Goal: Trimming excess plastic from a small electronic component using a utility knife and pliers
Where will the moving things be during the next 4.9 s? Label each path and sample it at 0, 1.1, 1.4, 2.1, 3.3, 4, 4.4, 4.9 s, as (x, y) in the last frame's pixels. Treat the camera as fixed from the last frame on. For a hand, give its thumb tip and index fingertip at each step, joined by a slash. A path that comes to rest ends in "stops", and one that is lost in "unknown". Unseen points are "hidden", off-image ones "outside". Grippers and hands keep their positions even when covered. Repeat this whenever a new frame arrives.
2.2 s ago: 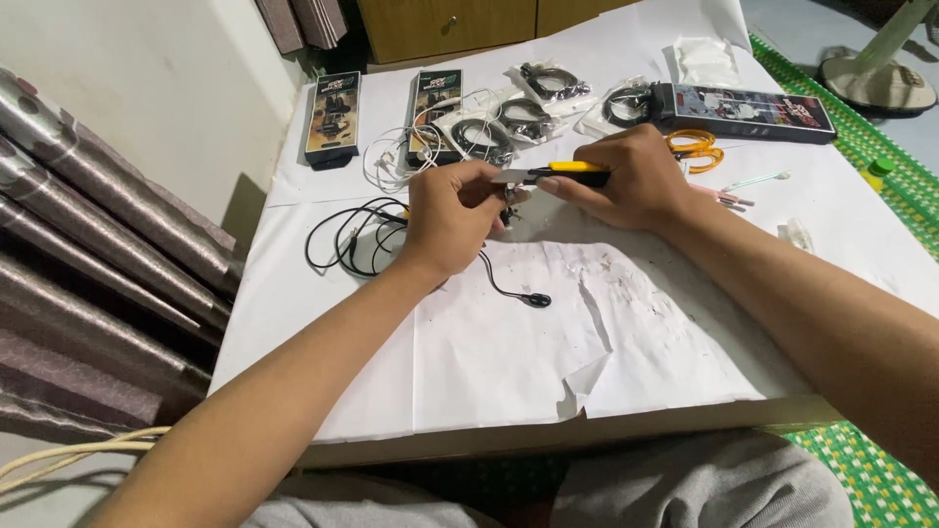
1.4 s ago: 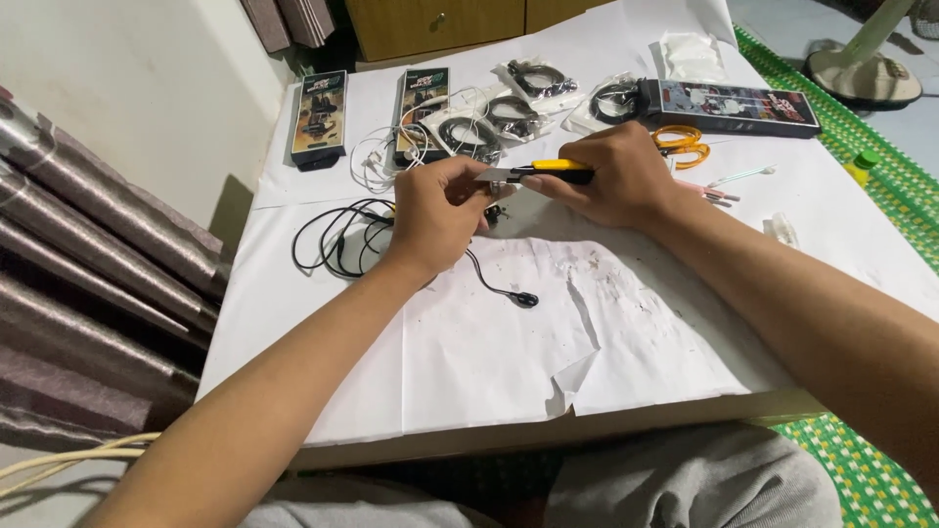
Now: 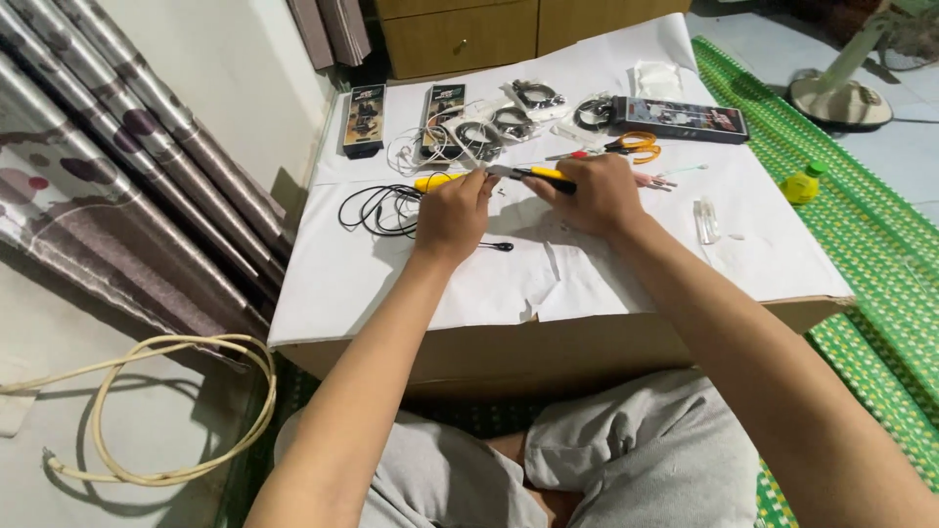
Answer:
left hand: (494, 180)/(487, 180) (482, 202)/(483, 196) (485, 203)/(480, 201) (478, 204)/(471, 225) (472, 203)/(471, 196) (465, 187)/(468, 197) (480, 208)/(473, 207) (490, 246)/(467, 255)
right hand: (535, 186)/(565, 188) (533, 199)/(558, 200) (538, 196)/(558, 199) (537, 191)/(555, 196) (536, 198)/(557, 204) stops

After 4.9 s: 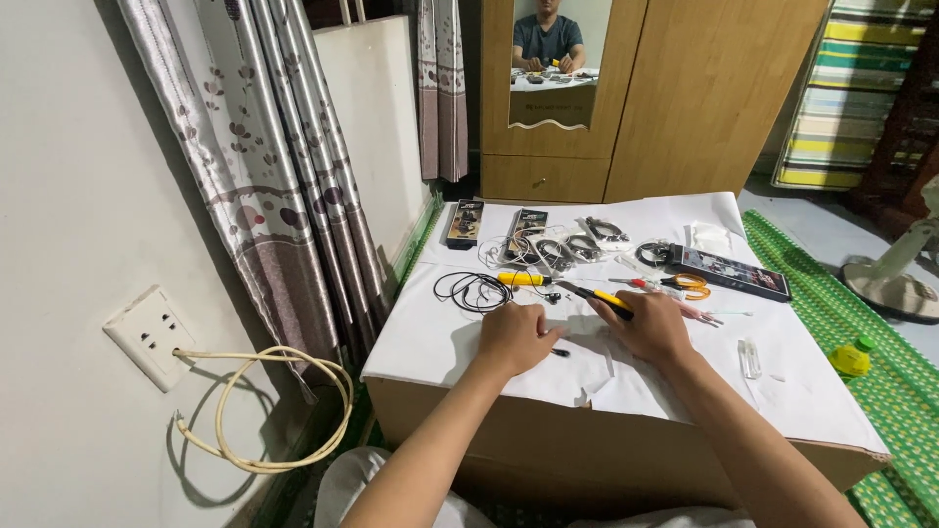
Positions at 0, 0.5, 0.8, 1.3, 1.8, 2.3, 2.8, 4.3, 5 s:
left hand: (560, 332)/(539, 337) (559, 349)/(558, 340) (547, 327)/(551, 327) (542, 302)/(544, 300) (554, 301)/(559, 287) stops

